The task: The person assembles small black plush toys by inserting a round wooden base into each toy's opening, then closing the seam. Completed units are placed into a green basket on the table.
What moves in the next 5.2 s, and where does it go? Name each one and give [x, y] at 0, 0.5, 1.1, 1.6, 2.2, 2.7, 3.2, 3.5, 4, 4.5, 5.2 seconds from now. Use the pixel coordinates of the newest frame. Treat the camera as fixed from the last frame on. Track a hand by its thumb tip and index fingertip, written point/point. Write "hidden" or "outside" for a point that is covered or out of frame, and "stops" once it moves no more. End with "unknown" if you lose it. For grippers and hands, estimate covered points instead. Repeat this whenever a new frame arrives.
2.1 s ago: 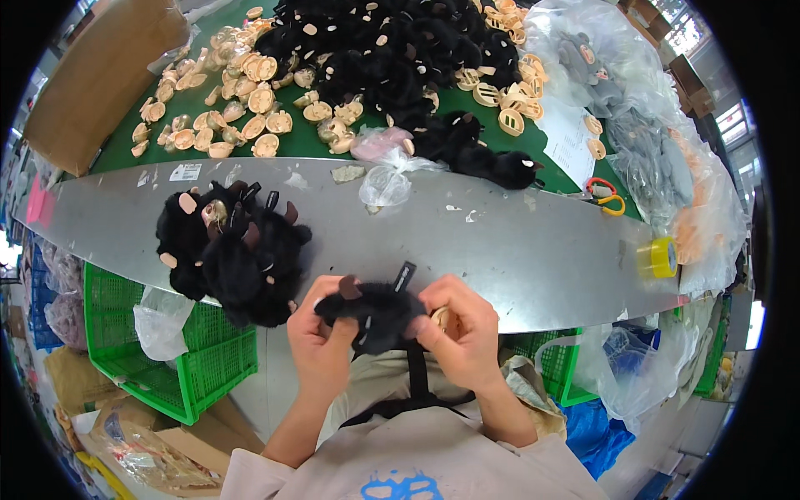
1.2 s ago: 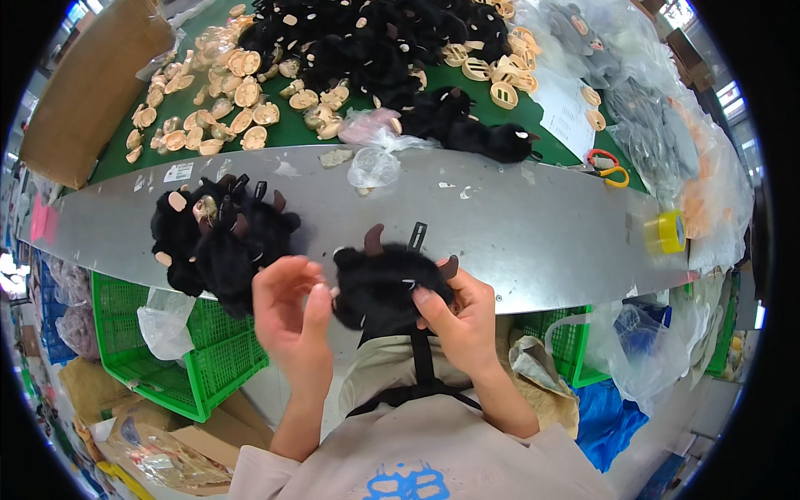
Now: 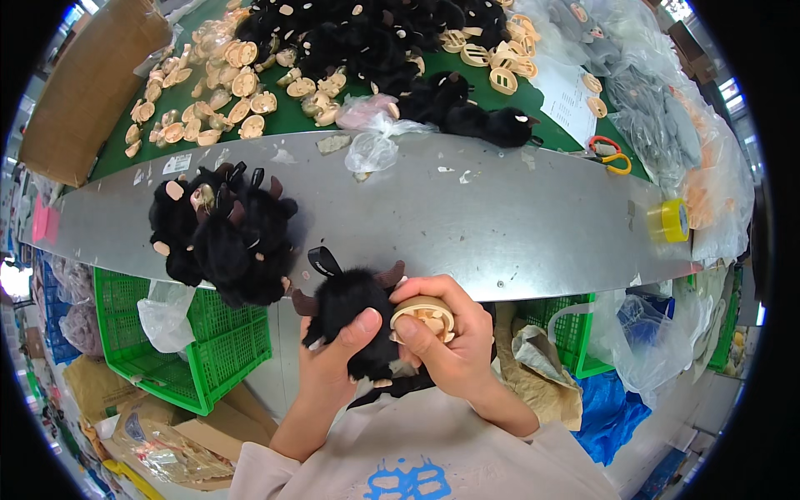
black horned plush toy: [354, 319] [363, 326] [363, 334] [362, 335] [372, 341] [375, 339] [371, 342] [363, 334] [354, 331] [354, 329] [369, 321]
gold domed doll face piece: [422, 321] [450, 346] [440, 336] [448, 334] [444, 318] [439, 305] [428, 308] [419, 306] [427, 326] [413, 326] [412, 319]
left hand: [369, 315]/[369, 285] [368, 315]/[377, 294] [377, 333]/[377, 294] [374, 335]/[370, 291] [367, 329]/[374, 296] [396, 354]/[388, 292] [388, 358]/[374, 306] [394, 357]/[382, 304] [377, 329]/[369, 288] [377, 326]/[368, 315] [363, 318]/[374, 299]
right hand: [398, 324]/[396, 295] [423, 338]/[426, 311] [421, 336]/[415, 312] [430, 332]/[420, 309] [411, 314]/[422, 287] [402, 294]/[420, 271] [391, 297]/[413, 273] [386, 297]/[407, 274] [420, 322]/[404, 303] [384, 315]/[403, 292] [378, 340]/[395, 289]

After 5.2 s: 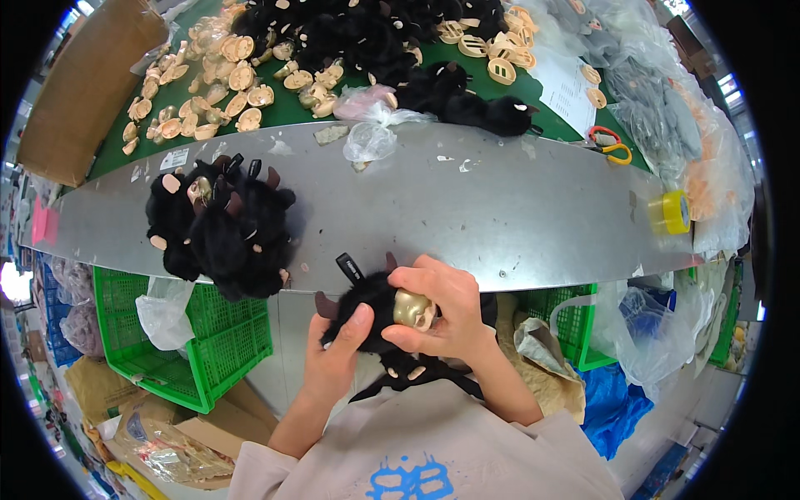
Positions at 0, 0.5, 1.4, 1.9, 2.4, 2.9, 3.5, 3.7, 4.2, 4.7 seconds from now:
black horned plush toy: [370, 312] [396, 326] [386, 313] [393, 301] [415, 312] [416, 329] [417, 386] [419, 366] [390, 342] [436, 313]
gold domed doll face piece: [414, 310] [437, 296] [429, 316] [434, 296] [450, 331] [436, 355] hidden hidden hidden hidden
left hand: [363, 309]/[375, 290] [387, 334]/[405, 315] [391, 326]/[393, 299] [401, 310]/[391, 300] [427, 333]/[414, 307] [412, 353]/[414, 320] [410, 388]/[393, 369] [414, 365]/[393, 357] [421, 350]/[369, 346] [410, 337]/[393, 318]
right hand: [379, 332]/[396, 279] [407, 316]/[415, 272] [415, 320]/[422, 277] [407, 294]/[431, 257] [472, 334]/[445, 266] [437, 392]/[423, 336] [415, 404]/[435, 390] [412, 374]/[437, 365] [390, 381]/[418, 342] [453, 291]/[466, 245]

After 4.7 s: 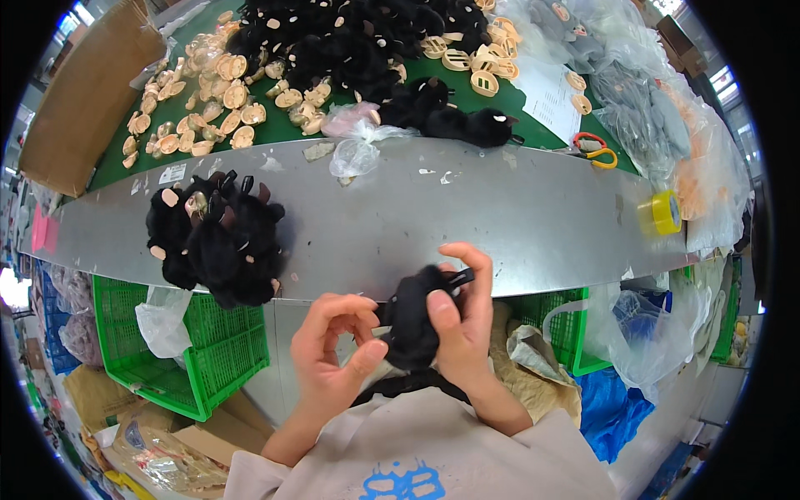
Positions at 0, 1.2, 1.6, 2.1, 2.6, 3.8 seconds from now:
black horned plush toy: [416, 317] [409, 335] [367, 313] [342, 293] [381, 312] [326, 314]
beige slotted plastic ring: [484, 84] [484, 84] [484, 84] [479, 79] [411, 288] [351, 317]
left hand: [390, 339]/[374, 321] [388, 352]/[403, 291] [357, 328]/[339, 284] [334, 311]/[315, 278] [369, 318]/[369, 290] [371, 324]/[324, 287]
right hand: [431, 296]/[445, 253] [430, 329]/[389, 328] [500, 181]/[492, 173] [485, 92]/[490, 87] [420, 303]/[379, 252] [340, 249]/[357, 287]

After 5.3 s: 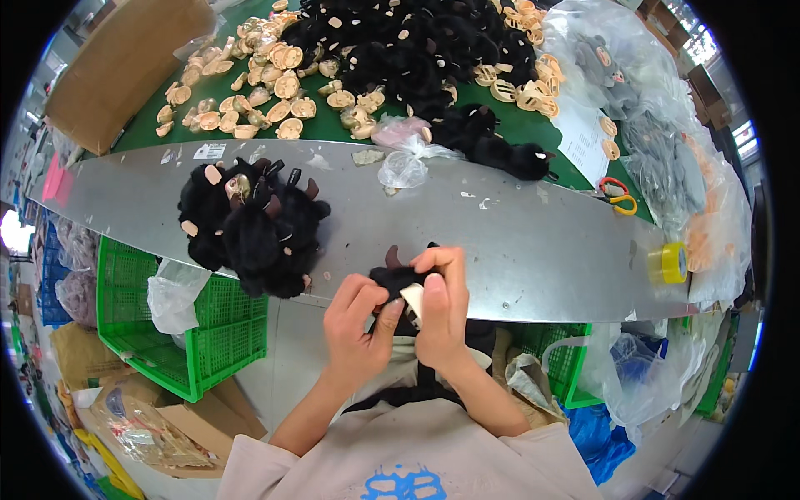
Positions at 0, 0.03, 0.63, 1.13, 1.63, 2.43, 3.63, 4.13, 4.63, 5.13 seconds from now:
black horned plush toy: [396, 287] [395, 288] [377, 285] [205, 207] stops
gold domed doll face piece: [290, 130] [290, 130] [290, 130] [290, 130] [290, 130] [291, 103] hidden hidden hidden hidden
black horned plush toy: hidden hidden hidden hidden hidden hidden [456, 101] [386, 224] [376, 257] [389, 272]
black horned plush toy: hidden hidden hidden hidden hidden hidden [470, 150] [438, 218] [434, 219] [465, 116]
left hand: [398, 302]/[382, 303] [400, 303]/[384, 305] [346, 278]/[338, 288] [256, 222]/[240, 191] [258, 261]/[240, 233] [394, 288]/[403, 276] [392, 292]/[397, 275] [398, 243]/[391, 226] [383, 253]/[362, 236] [401, 291]/[381, 247]
right hand: [431, 277]/[420, 271] [430, 277]/[418, 267] [402, 281]/[424, 241] [430, 271]/[427, 270] [403, 271]/[401, 270] [303, 105]/[312, 100] [476, 125]/[483, 116] [426, 276]/[445, 227] [447, 251]/[444, 210] [410, 279]/[418, 275]

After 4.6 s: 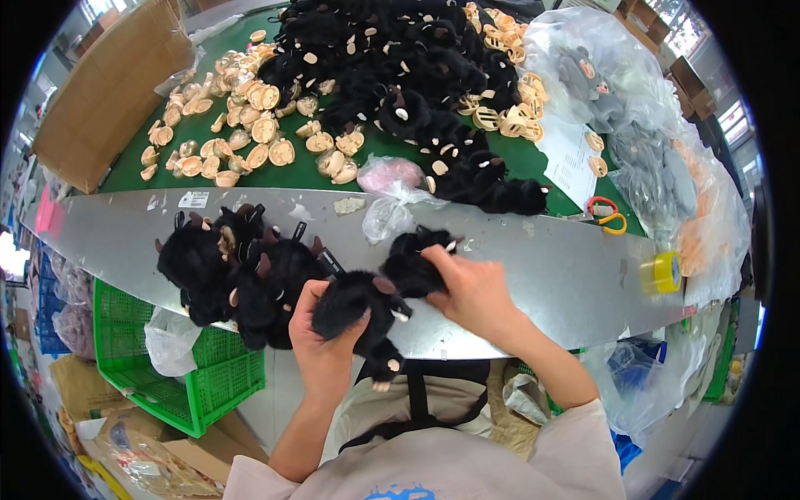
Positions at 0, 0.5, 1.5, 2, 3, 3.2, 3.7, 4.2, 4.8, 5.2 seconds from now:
gold domed doll face piece: hidden hidden hidden [447, 335] [433, 365] [432, 372] [429, 363] [406, 368] [429, 341] [420, 342]
black horned plush toy: [360, 315] [373, 329] [376, 378] [353, 351] [363, 369] [363, 371] [372, 369] [372, 357] [395, 363] [391, 360]
black horned plush toy: [418, 261] [444, 156] stops
left hand: [367, 310]/[344, 295] [385, 347]/[364, 304] [371, 399]/[374, 341] [371, 352]/[361, 329] [380, 373]/[373, 345] [384, 373]/[375, 344] [386, 376]/[376, 359] [381, 367]/[386, 361] [391, 378]/[403, 350] [401, 382]/[400, 359]
right hand: [432, 294]/[426, 256] [394, 336]/[402, 330] [389, 355]/[400, 362] [439, 326]/[430, 310] [419, 363]/[409, 348] [420, 372]/[410, 353] [401, 355]/[417, 336] [379, 385]/[390, 347] [411, 348]/[412, 325] [414, 342]/[410, 323]

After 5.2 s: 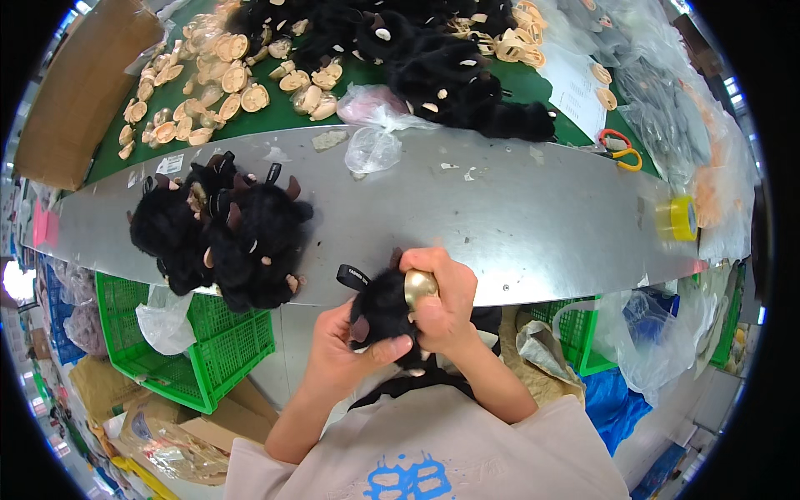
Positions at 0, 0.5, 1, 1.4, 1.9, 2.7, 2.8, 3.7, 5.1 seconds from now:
gold domed doll face piece: [420, 289] [415, 313] [405, 305] [417, 321] [424, 351] hidden hidden hidden hidden
black horned plush toy: [388, 312] [368, 305] [363, 307] [380, 318] [398, 334] [402, 395] [397, 389] [420, 365] [396, 357]
left hand: [400, 339]/[398, 310] [378, 312]/[373, 283] [383, 318]/[361, 308] [396, 336]/[386, 311] [394, 346]/[395, 324] [388, 415]/[375, 395] [387, 416]/[374, 392] [411, 380]/[393, 371] [384, 363]/[384, 384]
right hand: [411, 290]/[406, 267] [397, 319]/[402, 274] [381, 305]/[389, 266] [438, 332]/[408, 272] [432, 389]/[397, 324] [412, 404]/[413, 387] [413, 401]/[412, 387] [422, 374]/[436, 365] [415, 356]/[403, 330]

